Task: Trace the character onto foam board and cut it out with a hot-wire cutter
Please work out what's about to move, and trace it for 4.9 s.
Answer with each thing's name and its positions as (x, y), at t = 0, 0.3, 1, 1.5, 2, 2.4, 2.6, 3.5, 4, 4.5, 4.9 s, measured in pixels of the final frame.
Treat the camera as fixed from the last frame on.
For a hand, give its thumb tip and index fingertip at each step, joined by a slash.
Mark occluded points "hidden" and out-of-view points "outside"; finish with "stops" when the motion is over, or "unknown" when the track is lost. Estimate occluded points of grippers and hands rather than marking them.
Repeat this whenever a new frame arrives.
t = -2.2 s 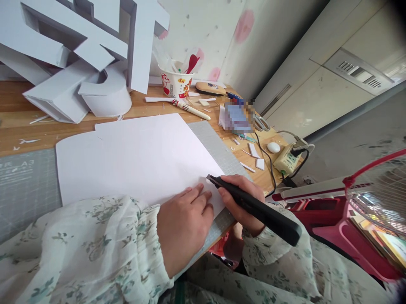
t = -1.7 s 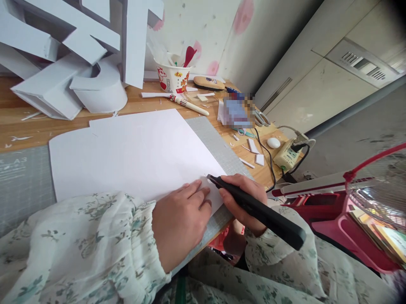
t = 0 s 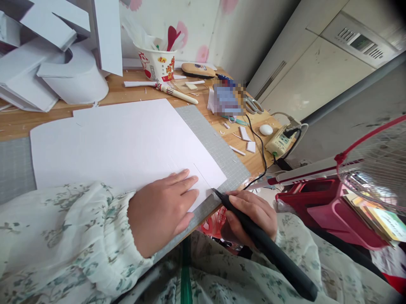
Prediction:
black handheld cutter: (263, 241) (269, 227) (282, 191) (243, 186) (294, 176) (279, 195) (276, 194) (294, 206) (285, 199) (262, 201) (281, 233)
large white foam board: (127, 154) (127, 154) (127, 154) (127, 154) (140, 147) (142, 146) (142, 146) (140, 140) (133, 133) (125, 140) (124, 144)
long white foam strip: hidden hidden hidden hidden hidden hidden hidden (162, 236) (185, 245) (183, 245) (183, 258)
left hand: (188, 208)/(197, 198) (190, 207)/(197, 198) (187, 209)/(196, 197) (190, 211)/(199, 195) (194, 213)/(206, 162) (205, 229)/(204, 155) (194, 194)/(207, 158) (190, 194)/(211, 153) (189, 184)/(208, 157) (165, 187)/(200, 164) (159, 180)/(197, 163)

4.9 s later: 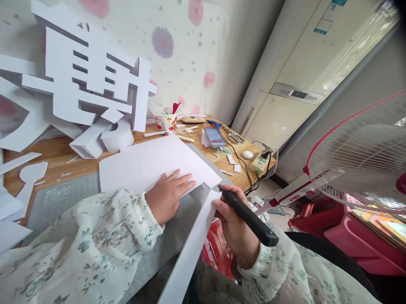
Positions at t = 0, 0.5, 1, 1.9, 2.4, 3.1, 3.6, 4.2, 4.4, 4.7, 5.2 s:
black handheld cutter: (249, 218) (361, 180) (324, 196) (256, 197) (212, 220) (257, 188) (231, 192) (221, 196) (221, 195) (220, 195) (221, 198)
large white foam board: (155, 171) (145, 186) (145, 186) (145, 186) (143, 184) (140, 190) stops
long white foam strip: (189, 252) (269, 156) (247, 181) (224, 169) stops
left hand: (170, 198)/(196, 184) (173, 214)/(193, 204) (156, 228)/(192, 207) (165, 227)/(191, 212) (163, 227)/(180, 205) (185, 235)/(190, 207) (182, 218)/(187, 204) (182, 216)/(186, 204) (181, 216)/(186, 202) (181, 215)/(185, 201) (182, 219)/(185, 201)
right hand: (216, 200)/(225, 189) (314, 150)/(335, 146) (284, 187)/(286, 175) (235, 188)/(236, 179) (205, 216)/(201, 198) (225, 181)/(224, 172) (203, 189)/(203, 184) (194, 192)/(196, 186) (194, 192)/(195, 186) (194, 192)/(195, 186) (196, 194)/(197, 189)

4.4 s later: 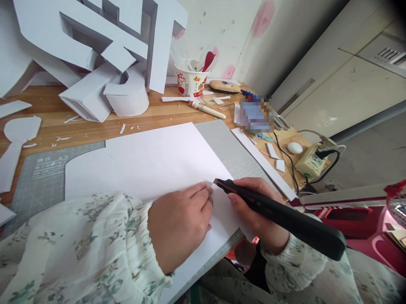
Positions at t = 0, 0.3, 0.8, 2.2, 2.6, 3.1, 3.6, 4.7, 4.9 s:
black handheld cutter: (280, 215) (279, 215) (281, 220) (299, 245) (311, 258) (326, 269) (291, 216) (280, 227) (283, 230)
right hand: (231, 194)/(233, 186) (230, 194)/(232, 187) (232, 197)/(235, 191) (244, 214)/(248, 211) (248, 219)/(250, 216) (258, 226)/(259, 224) (237, 197)/(241, 185) (233, 201)/(234, 195) (234, 203)/(236, 198)

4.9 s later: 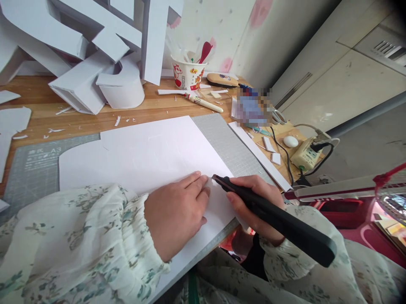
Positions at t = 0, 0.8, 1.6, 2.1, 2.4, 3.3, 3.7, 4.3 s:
black handheld cutter: (276, 216) (287, 233) (299, 251) (313, 269) (324, 282) (269, 198) (264, 195) (262, 197)
left hand: (202, 211)/(208, 191) (202, 212)/(207, 191) (199, 212)/(206, 194) (199, 212)/(206, 192) (198, 210)/(207, 191) (204, 206)/(209, 190) (203, 200)/(209, 189) (204, 202)/(209, 189)
right hand: (230, 193)/(232, 188) (239, 205)/(240, 198) (245, 217)/(245, 209) (255, 228)/(253, 221) (264, 238)/(264, 231) (228, 183)/(227, 172) (225, 179)/(223, 170) (223, 181)/(221, 171)

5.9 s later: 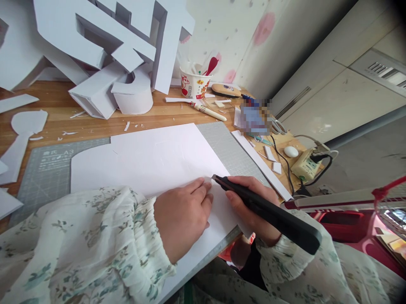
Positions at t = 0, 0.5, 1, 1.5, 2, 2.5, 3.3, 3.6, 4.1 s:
black handheld cutter: (268, 211) (274, 210) (262, 202) (262, 203) (266, 210) (271, 218) (267, 204) (261, 200) (260, 202)
left hand: (207, 215)/(210, 197) (207, 211)/(212, 196) (206, 209)/(210, 196) (204, 205)/(210, 196) (206, 212)/(210, 197) (205, 216)/(209, 198) (206, 207)/(211, 194) stops
right hand: (230, 191)/(228, 183) (232, 190)/(232, 181) (224, 186)/(224, 176) (224, 186)/(224, 176) (227, 190)/(227, 182) (231, 196)/(230, 188) (229, 186)/(230, 177) (224, 184)/(225, 175) (224, 185)/(223, 177)

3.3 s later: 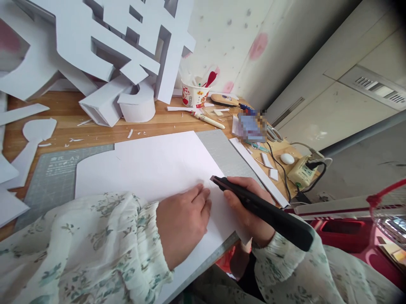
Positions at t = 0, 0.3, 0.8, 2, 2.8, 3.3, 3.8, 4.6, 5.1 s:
black handheld cutter: (263, 209) (257, 206) (256, 208) (277, 242) outside (366, 298) (259, 285) (264, 298) (249, 232)
left hand: (205, 213)/(210, 200) (204, 211)/(210, 199) (203, 211)/(207, 200) (205, 225)/(209, 203) (200, 224)/(209, 204) (206, 243)/(213, 206) (207, 248)/(215, 205) (204, 245)/(214, 206) (207, 276)/(218, 208)
right hand: (227, 192)/(228, 183) (223, 190)/(223, 182) (222, 191)/(221, 183) (237, 215)/(235, 207) (263, 254)/(258, 246) (284, 244)/(282, 248) (251, 239)/(246, 236) (256, 239)/(252, 246) (252, 225)/(243, 213)

